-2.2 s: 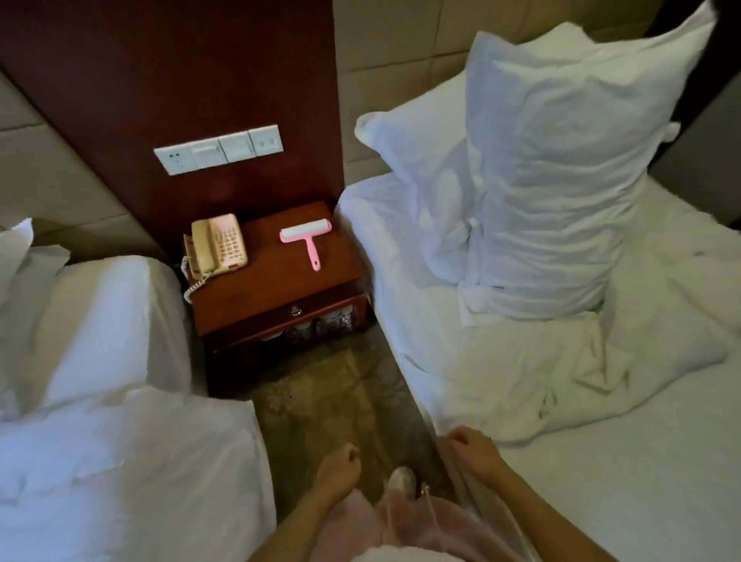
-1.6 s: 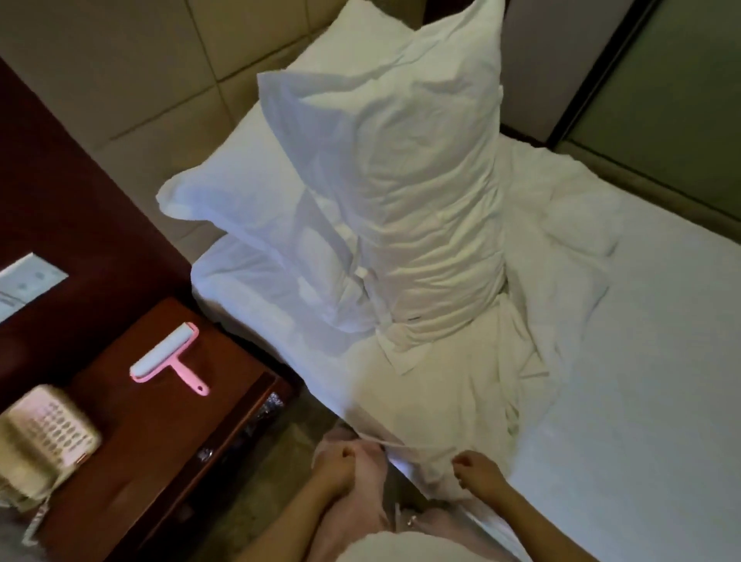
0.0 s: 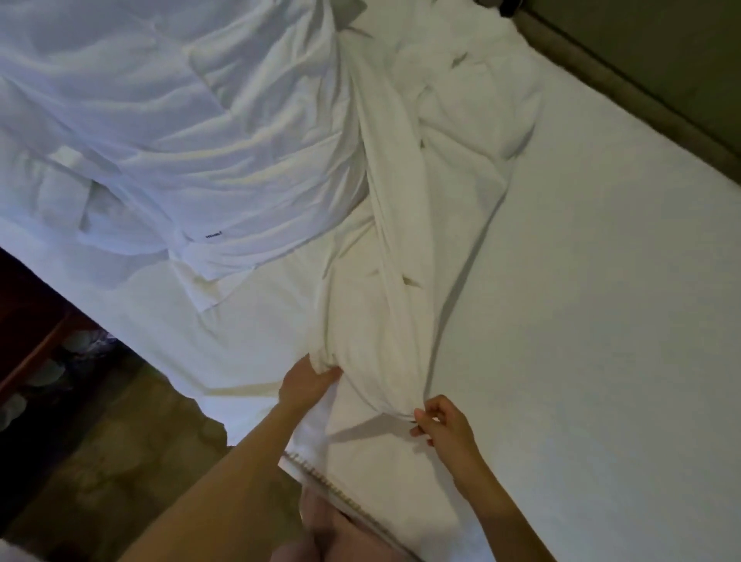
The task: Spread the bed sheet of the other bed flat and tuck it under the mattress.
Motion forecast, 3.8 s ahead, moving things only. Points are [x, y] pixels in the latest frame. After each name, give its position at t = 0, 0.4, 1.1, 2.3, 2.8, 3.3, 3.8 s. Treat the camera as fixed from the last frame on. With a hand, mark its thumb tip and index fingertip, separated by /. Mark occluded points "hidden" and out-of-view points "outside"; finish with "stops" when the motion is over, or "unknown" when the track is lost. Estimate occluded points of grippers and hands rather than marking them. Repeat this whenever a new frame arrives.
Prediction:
white bed sheet: [370, 249] [349, 304] [400, 421] [446, 484] [468, 480] [505, 477] [470, 456]
left hand: [346, 368]/[331, 360] [385, 503]/[387, 525] outside outside outside outside outside
right hand: [416, 414]/[422, 421] [464, 501]/[473, 511] outside outside/[655, 502] outside outside outside/[600, 554]

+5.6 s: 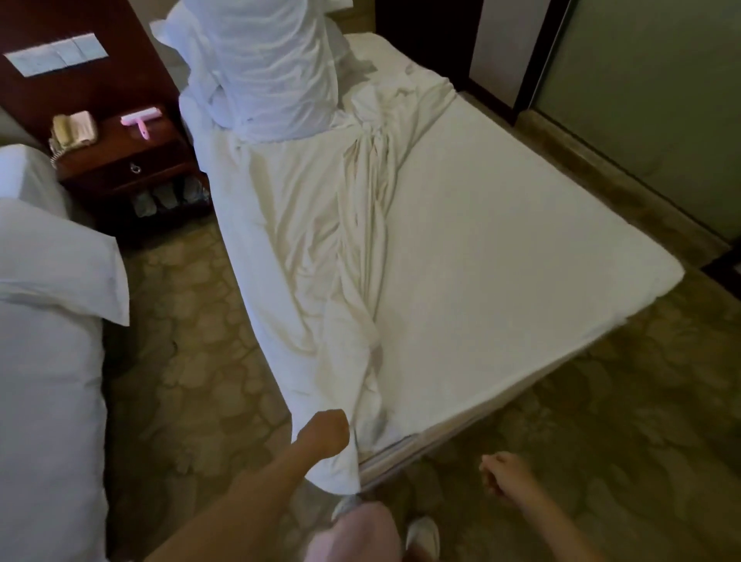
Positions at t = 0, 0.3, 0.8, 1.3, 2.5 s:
white bed sheet: [324, 214] [324, 214] [335, 195] [343, 168] [516, 217]
left hand: [341, 421]/[340, 430] [367, 379]/[364, 373] [360, 312]/[350, 314] [382, 283]/[380, 290] [559, 375]/[516, 391]
right hand: [485, 461]/[483, 476] [476, 367]/[470, 380] [456, 321]/[451, 328] [384, 244]/[387, 249] [671, 230]/[661, 231]

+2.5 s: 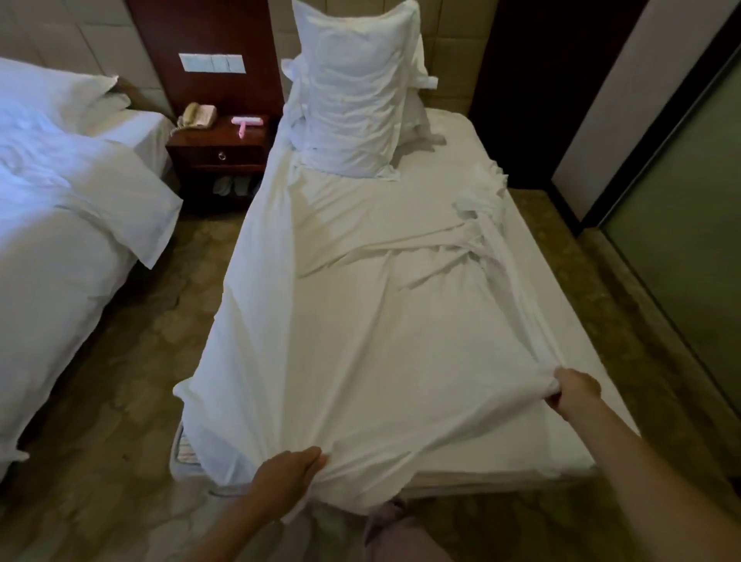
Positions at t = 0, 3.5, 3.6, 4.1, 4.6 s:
white bed sheet: [388, 295] [281, 404] [281, 400] [241, 418] [199, 437]
left hand: [337, 455]/[319, 458] outside/[131, 545] outside/[95, 547] unknown

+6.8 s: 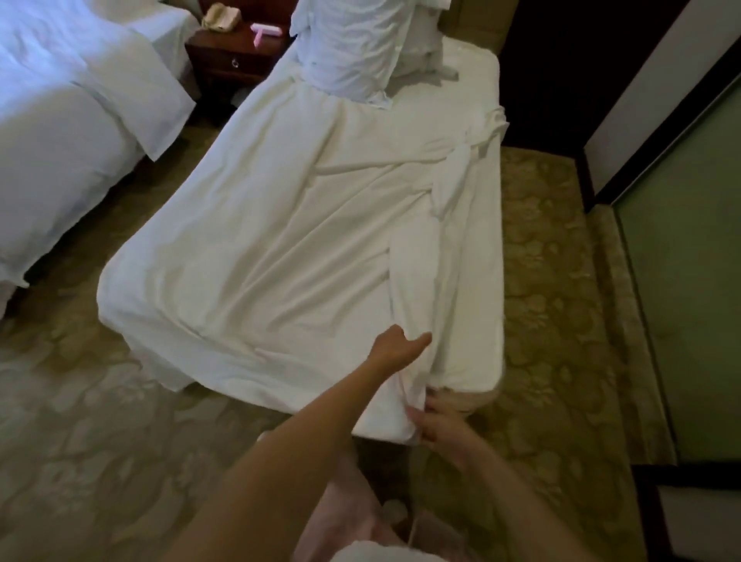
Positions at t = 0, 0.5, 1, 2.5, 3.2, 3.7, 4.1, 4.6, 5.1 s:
white bed sheet: [336, 226] [351, 234] [363, 247] [396, 235] [392, 238] [388, 252] [388, 251] [389, 249] [382, 251]
left hand: [430, 334]/[404, 337] [473, 417]/[458, 434] [547, 561]/outside [456, 493]/[458, 500] [390, 373]/[386, 375] [369, 367]/[369, 372] [349, 380]/[348, 385] [355, 387]/[355, 385] [347, 379]/[346, 386]
right hand: [401, 404]/[405, 400] [481, 522]/[473, 509] [506, 405]/[517, 389] [592, 525]/[610, 541] [491, 409]/[503, 394] [495, 394]/[490, 397] [495, 408]/[499, 410] [504, 399]/[505, 403] [481, 410]/[480, 414]

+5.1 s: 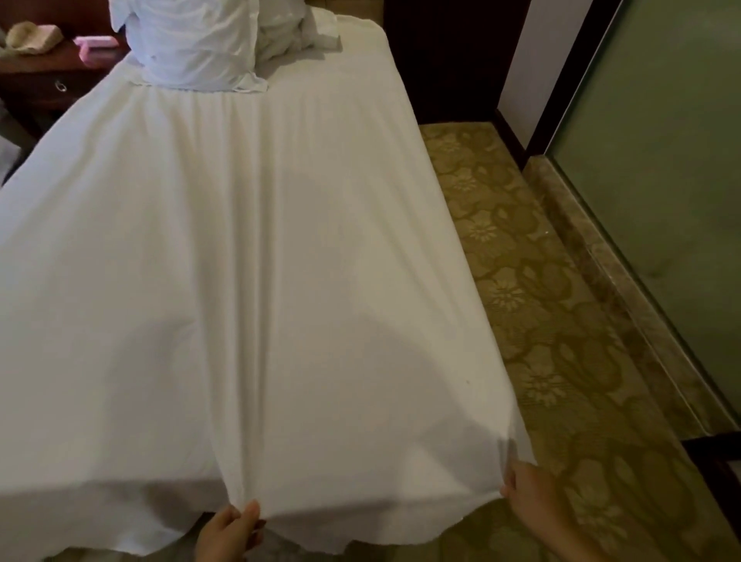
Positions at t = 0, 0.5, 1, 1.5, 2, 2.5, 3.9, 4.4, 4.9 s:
white bed sheet: [249, 255] [261, 255] [279, 253] [287, 251] [244, 248] stops
left hand: [258, 503]/[257, 517] [318, 453]/[321, 472] [317, 462]/[327, 475] [308, 481]/[315, 497] [377, 457]/[375, 438] [391, 445]/[391, 445] [589, 116]/[586, 129] [550, 82]/[537, 108] [465, 74]/[468, 71]
right hand: [501, 477]/[501, 484] [515, 423]/[512, 424] [513, 419]/[510, 423] [533, 427]/[526, 432] [479, 398]/[479, 369] [459, 521]/[442, 494] [682, 167]/[675, 185] [577, 46]/[571, 58] [491, 58]/[491, 59]

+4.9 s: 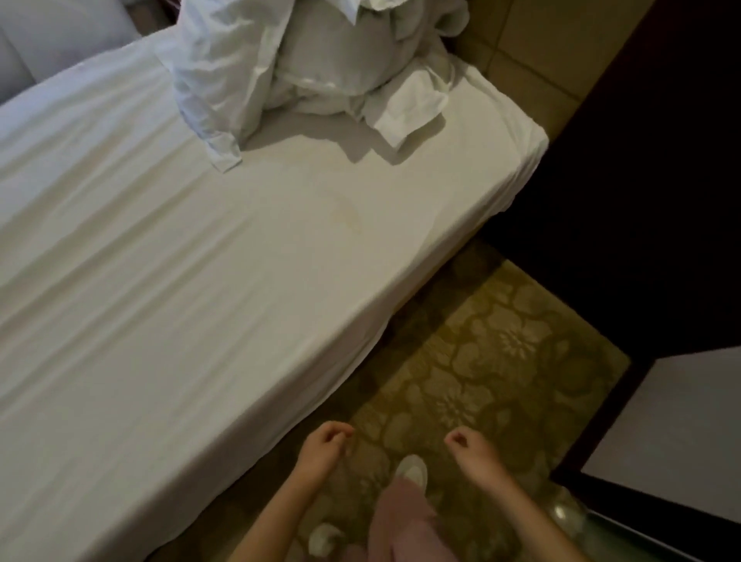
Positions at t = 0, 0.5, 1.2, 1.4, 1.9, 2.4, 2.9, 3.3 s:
white bed sheet: [191, 272] [239, 299] [260, 333] [259, 332] [268, 326] [281, 320] [280, 309] [286, 320]
left hand: [340, 436]/[354, 435] [316, 390]/[317, 385] [317, 381]/[323, 379] [323, 380]/[325, 379] [322, 379]/[324, 369] [332, 381]/[334, 355] [328, 363]/[332, 358] [331, 380]/[324, 348]
right hand: [447, 440]/[442, 442] [359, 353]/[365, 342] [353, 347]/[348, 352] [350, 350]/[343, 348] [346, 351]/[341, 346] [342, 352]/[337, 340] [339, 329]/[335, 322] [360, 344]/[352, 341]

